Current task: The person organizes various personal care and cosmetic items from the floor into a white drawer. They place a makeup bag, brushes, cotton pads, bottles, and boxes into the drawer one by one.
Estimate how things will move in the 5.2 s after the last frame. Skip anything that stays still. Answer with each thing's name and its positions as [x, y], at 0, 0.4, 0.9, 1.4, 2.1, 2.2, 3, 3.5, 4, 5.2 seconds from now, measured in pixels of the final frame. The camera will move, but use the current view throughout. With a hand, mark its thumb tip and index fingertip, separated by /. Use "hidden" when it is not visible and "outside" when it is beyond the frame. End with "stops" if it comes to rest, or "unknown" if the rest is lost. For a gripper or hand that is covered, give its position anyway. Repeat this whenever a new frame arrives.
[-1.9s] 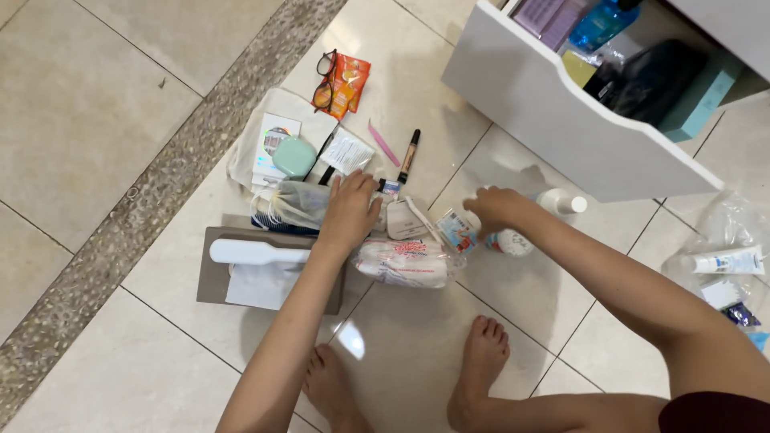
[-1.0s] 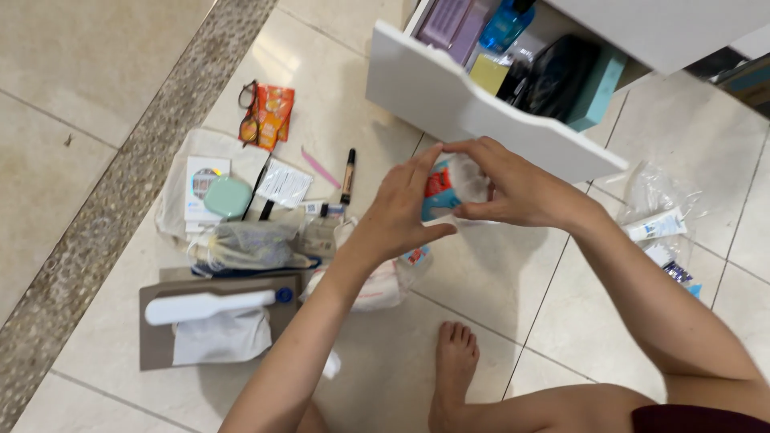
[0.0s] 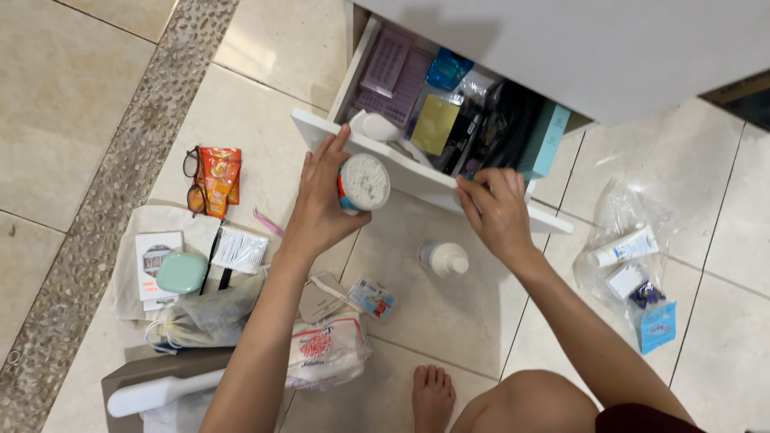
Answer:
round tub of cotton swabs: [362, 184] [362, 187] [364, 187] [365, 216] [388, 239] stops
white bottle with lilac label: [443, 259] [443, 259] [441, 255] [460, 244] [457, 239] [442, 249] [437, 360] [407, 309] [439, 246] [467, 127]
left hand: [367, 212]/[353, 154] [365, 218]/[350, 160] [369, 215]/[353, 165] [370, 243]/[347, 187] [397, 293]/[372, 225] [419, 308]/[388, 228] outside/[479, 381] [407, 345]/[405, 278] [426, 242]/[427, 217] [391, 254]/[391, 231]
right hand: [456, 189]/[459, 177] [447, 224]/[448, 203] [433, 277]/[442, 237] [456, 275]/[489, 185] [444, 270]/[479, 185] [433, 277]/[457, 197] [491, 323]/[438, 299] [449, 286]/[446, 238] [464, 255]/[465, 201] [450, 122]/[462, 77]

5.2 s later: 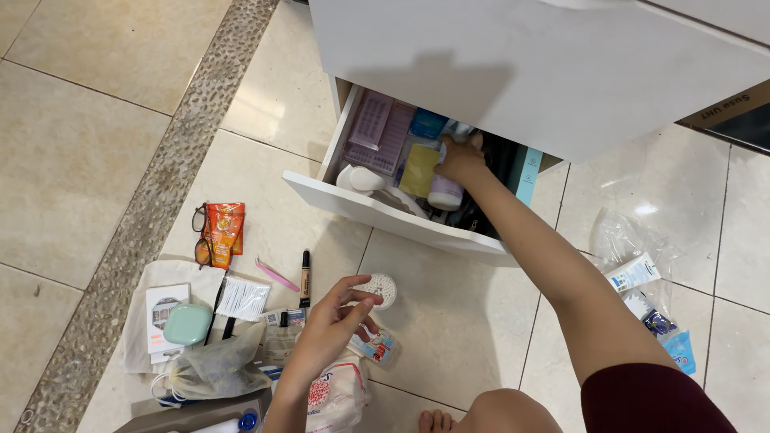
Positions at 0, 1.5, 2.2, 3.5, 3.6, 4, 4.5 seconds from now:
white bottle with lilac label: [450, 178] [447, 142] stops
white drawer: [419, 190] [440, 161] [455, 116] stops
left hand: [369, 303]/[371, 281] [366, 175]/[369, 162] [363, 193]/[365, 175] [162, 338]/[167, 317] [150, 338]/[153, 318] [125, 361]/[128, 336] [139, 378]/[142, 355]
right hand: [433, 175]/[441, 135] [480, 206]/[473, 196] [493, 150]/[481, 140] unknown

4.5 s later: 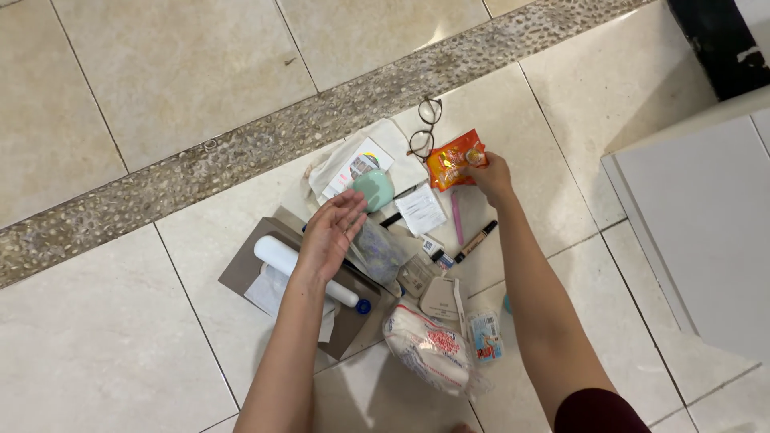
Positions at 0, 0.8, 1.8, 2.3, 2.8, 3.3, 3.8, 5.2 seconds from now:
white bottle with lilac label: outside outside outside outside outside outside outside [738, 291]
white drawer: [704, 235] [704, 235] [714, 271] [744, 298] [732, 285] [718, 277] [655, 263] [655, 263]
bunch of orange sachets: [456, 160] [611, 257] [660, 256] [744, 246] [692, 294] [696, 272] [702, 273] [666, 241]
left hand: [342, 210]/[351, 194] [611, 283]/[607, 241] [677, 268]/[660, 252] outside/[753, 209] [723, 268]/[733, 244] [713, 263]/[708, 250] [671, 260]/[667, 246] [719, 328]/[682, 315]
right hand: [462, 169]/[469, 160] [671, 274]/[680, 266] [700, 279]/[765, 261] [713, 303]/[715, 284] [699, 293]/[727, 294] [706, 277]/[719, 264] [732, 265]/[715, 271] [678, 254]/[674, 236]

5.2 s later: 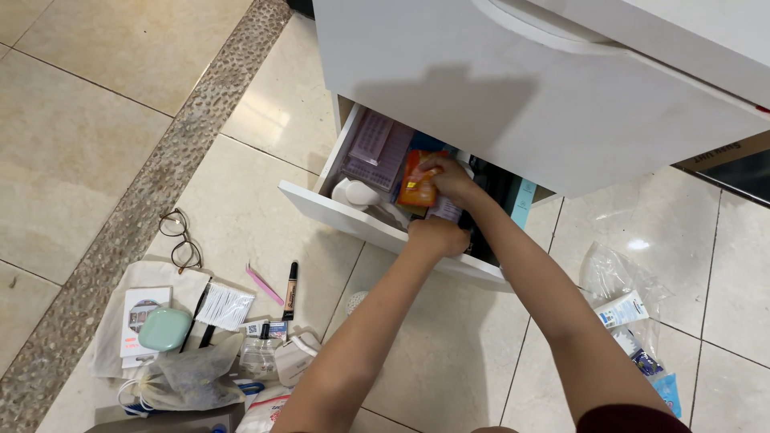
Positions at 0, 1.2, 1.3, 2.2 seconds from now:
white drawer: [415, 207] [425, 211] [426, 214] [439, 173]
bunch of orange sachets: [419, 179] [413, 194] [413, 194] hidden
left hand: [467, 233]/[452, 235] [332, 239]/[335, 224] [343, 229]/[347, 215] [321, 265]/[328, 238]
right hand: [431, 183]/[421, 171] [459, 267]/[440, 263] [462, 264]/[452, 259] [481, 207]/[493, 182]

